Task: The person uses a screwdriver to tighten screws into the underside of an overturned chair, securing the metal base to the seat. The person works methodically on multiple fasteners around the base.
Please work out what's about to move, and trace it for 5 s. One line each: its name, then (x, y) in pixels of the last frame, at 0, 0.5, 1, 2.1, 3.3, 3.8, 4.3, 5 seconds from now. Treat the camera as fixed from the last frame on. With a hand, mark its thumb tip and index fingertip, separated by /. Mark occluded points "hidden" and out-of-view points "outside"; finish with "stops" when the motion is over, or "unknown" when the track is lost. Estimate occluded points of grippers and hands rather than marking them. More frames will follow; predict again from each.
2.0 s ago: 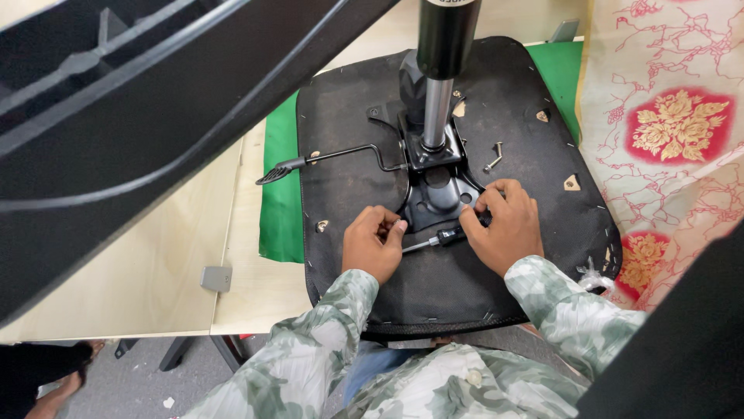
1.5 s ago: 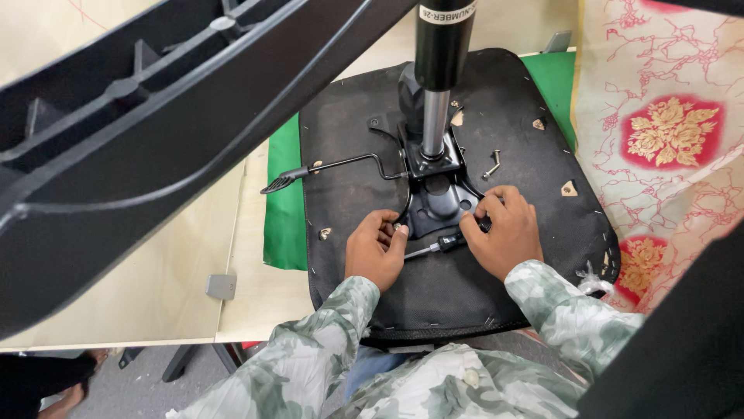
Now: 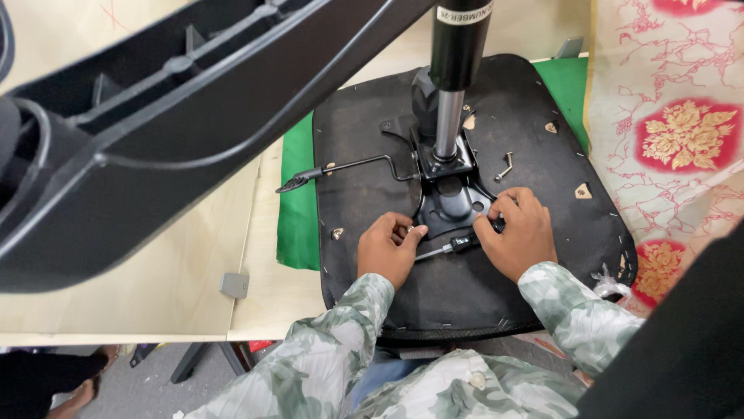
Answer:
black-handled screwdriver: (463, 243) (463, 243) (463, 243) (463, 243) (463, 243) (463, 243) (472, 247) (492, 249)
small metal screw: (410, 229) (409, 228) (407, 227) (409, 228) hidden hidden (407, 232) (461, 213)
left hand: (423, 228)/(410, 227) (407, 229)/(410, 223) (418, 233)/(409, 221) (419, 226)/(410, 225) (420, 234)/(411, 218) (421, 234)/(412, 242) (418, 234)/(414, 226) (459, 208)/(456, 204)
right hand: (480, 218)/(495, 219) (480, 219)/(493, 219) (482, 220)/(495, 220) (480, 218)/(494, 217) (484, 223)/(500, 224) (482, 226)/(500, 226) (482, 229)/(491, 220) (484, 259)/(500, 234)

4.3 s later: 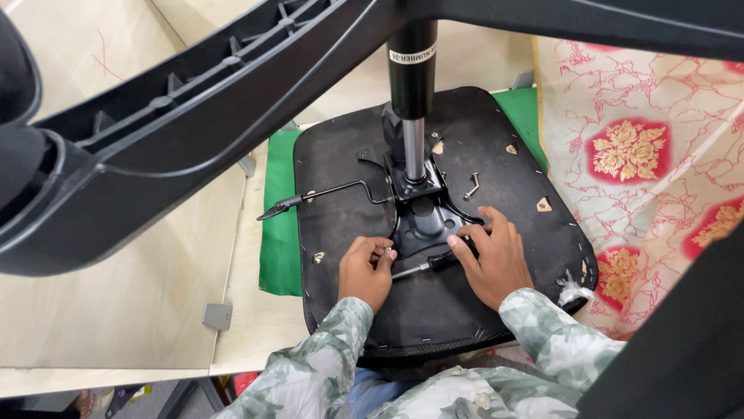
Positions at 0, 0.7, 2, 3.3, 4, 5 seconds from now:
black-handled screwdriver: (444, 260) (462, 260) (424, 237) (243, 208) (239, 220) (205, 222)
small metal screw: (387, 250) (437, 229) (453, 230) stops
black star-shaped wheeled chair base: (227, 105) (227, 105) (289, 127) (122, 63) stops
left hand: (394, 251)/(390, 243) (430, 224)/(428, 220) (375, 179)/(353, 195) (238, 144)/(258, 158) (287, 258)/(295, 250) (293, 266)/(291, 257)
right hand: (453, 242)/(461, 234) (456, 271)/(470, 246) (435, 247)/(455, 234) (266, 218)/(279, 171) (257, 228)/(263, 197) (225, 205)/(228, 232)

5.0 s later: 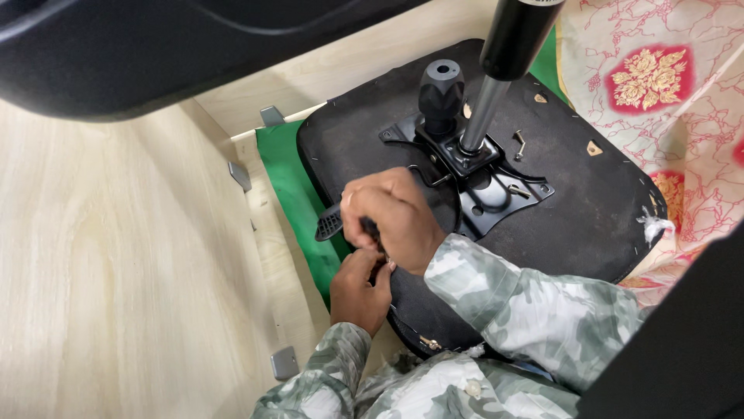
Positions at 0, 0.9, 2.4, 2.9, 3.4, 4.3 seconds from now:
black-handled screwdriver: (370, 228) hidden (358, 237) (364, 229) (355, 213) (365, 224)
right hand: (358, 206)/(370, 238) (363, 222)/(367, 250) (341, 198)/(331, 207) (346, 181)/(338, 204) (339, 208)/(345, 198) (356, 176)/(342, 202)

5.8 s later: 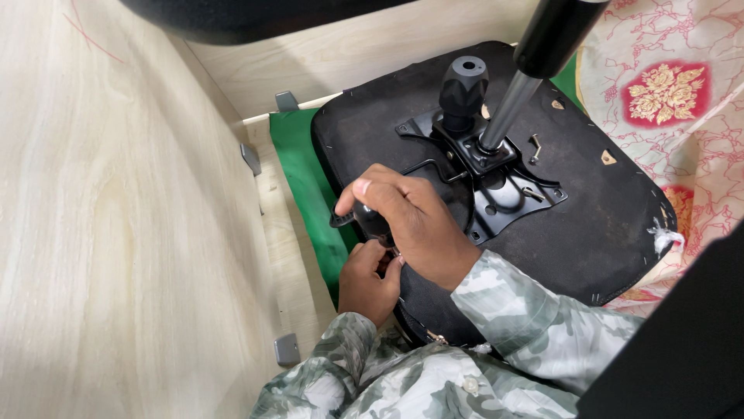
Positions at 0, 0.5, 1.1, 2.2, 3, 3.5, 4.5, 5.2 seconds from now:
black-handled screwdriver: (374, 227) (383, 221) (395, 220) (395, 213) (392, 220) (406, 214) (413, 210) (386, 236)
right hand: (366, 184)/(346, 215) (376, 176)/(368, 209) (396, 192)/(376, 191) (390, 172)/(365, 190) (392, 186)/(366, 187) (416, 166)/(390, 177) (416, 140)/(399, 179) (373, 221)/(377, 208)

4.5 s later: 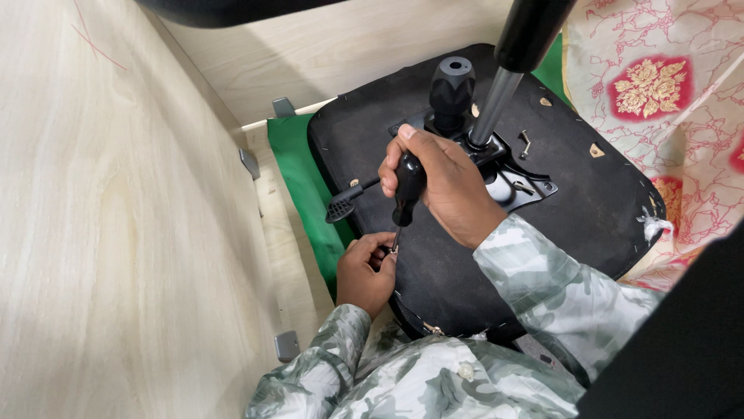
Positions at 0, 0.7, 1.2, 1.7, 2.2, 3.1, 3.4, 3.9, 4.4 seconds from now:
black-handled screwdriver: (407, 196) (381, 219) (387, 203) (399, 201) (391, 198) (385, 198) (383, 199) (391, 196) (383, 204)
right hand: (408, 128)/(393, 166) (369, 205)/(372, 193) (384, 175)/(364, 177) (407, 163)/(387, 164) (389, 151)/(373, 179) (382, 162)/(369, 161) (382, 162)/(366, 173) (388, 145)/(370, 176) (373, 164)/(368, 177)

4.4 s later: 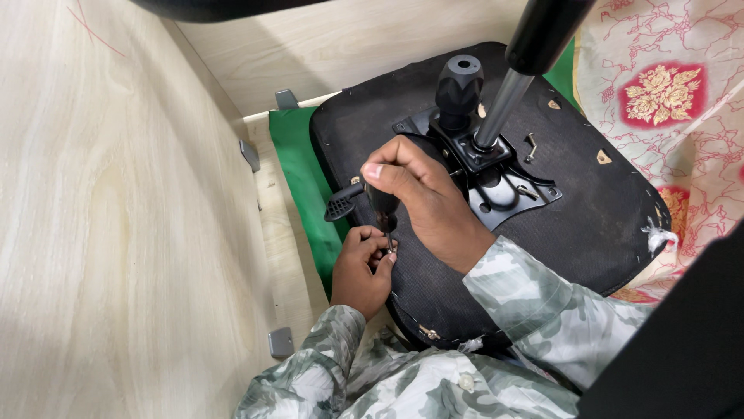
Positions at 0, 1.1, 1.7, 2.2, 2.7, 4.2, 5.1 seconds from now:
right hand: (374, 166)/(369, 179) (382, 154)/(371, 174) (383, 169)/(369, 184) (388, 154)/(368, 180) (378, 146)/(364, 178) (399, 141)/(373, 168) (388, 157)/(375, 162)

